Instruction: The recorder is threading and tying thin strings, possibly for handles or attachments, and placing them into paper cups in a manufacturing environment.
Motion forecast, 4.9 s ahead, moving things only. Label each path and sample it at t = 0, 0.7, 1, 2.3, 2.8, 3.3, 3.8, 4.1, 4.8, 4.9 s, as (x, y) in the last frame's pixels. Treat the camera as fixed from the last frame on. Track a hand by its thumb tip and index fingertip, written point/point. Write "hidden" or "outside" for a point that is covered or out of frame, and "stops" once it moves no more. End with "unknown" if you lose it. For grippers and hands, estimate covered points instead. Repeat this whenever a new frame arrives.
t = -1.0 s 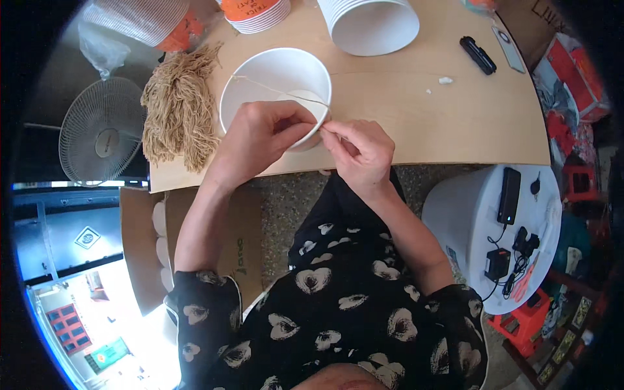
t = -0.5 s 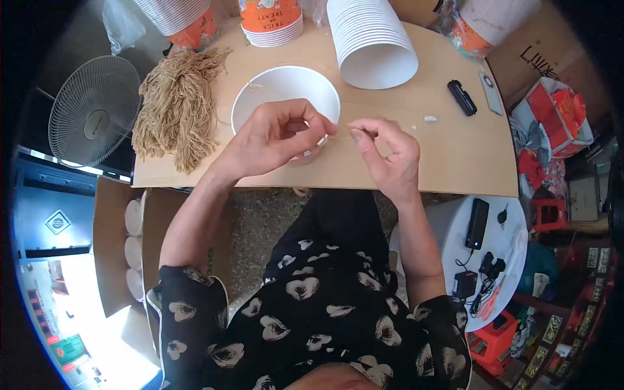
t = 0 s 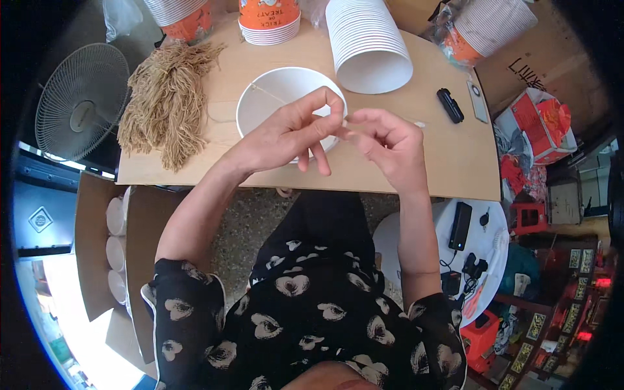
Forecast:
white paper bucket: (291, 112) (295, 113) (295, 112) (301, 122) stops
thin tan string: (343, 124) (339, 135) (339, 133) (347, 134) (349, 142) (350, 148) (353, 145) (354, 149) (342, 145) (339, 144)
left hand: (336, 113)/(337, 121) (350, 146)/(352, 144) (347, 143)/(351, 144) (336, 150)/(336, 153) (340, 149)/(343, 145) (342, 150)/(350, 146) (349, 144)/(352, 159) (342, 142)/(347, 155) (332, 152)/(337, 141) (333, 147)/(337, 136)
right hand: (354, 135)/(351, 119) (351, 138)/(345, 130) (353, 140)/(346, 126) (374, 137)/(370, 117) (364, 146)/(366, 140) (365, 142)/(360, 140) (369, 139)/(366, 135) (367, 148)/(363, 145) (351, 139)/(345, 138) (348, 139)/(343, 140)

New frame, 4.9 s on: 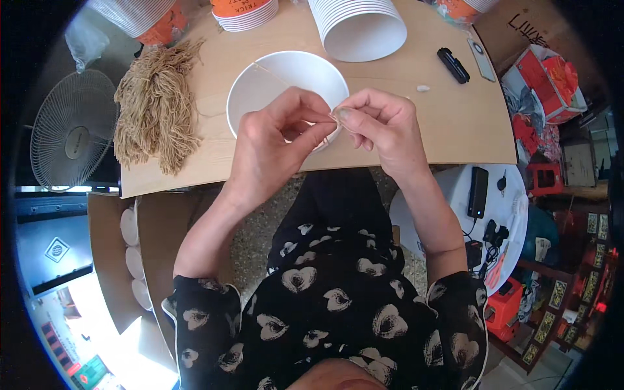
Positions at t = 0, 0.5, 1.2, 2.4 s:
thin tan string: (334, 119) (329, 115) (335, 114) (349, 108)
left hand: (328, 124)/(331, 111) (327, 125)/(331, 112) (324, 118)/(328, 121) (337, 113)/(342, 95)
right hand: (343, 113)/(339, 114) (343, 111)/(337, 111) (349, 102)/(344, 95) (374, 104)/(374, 87)

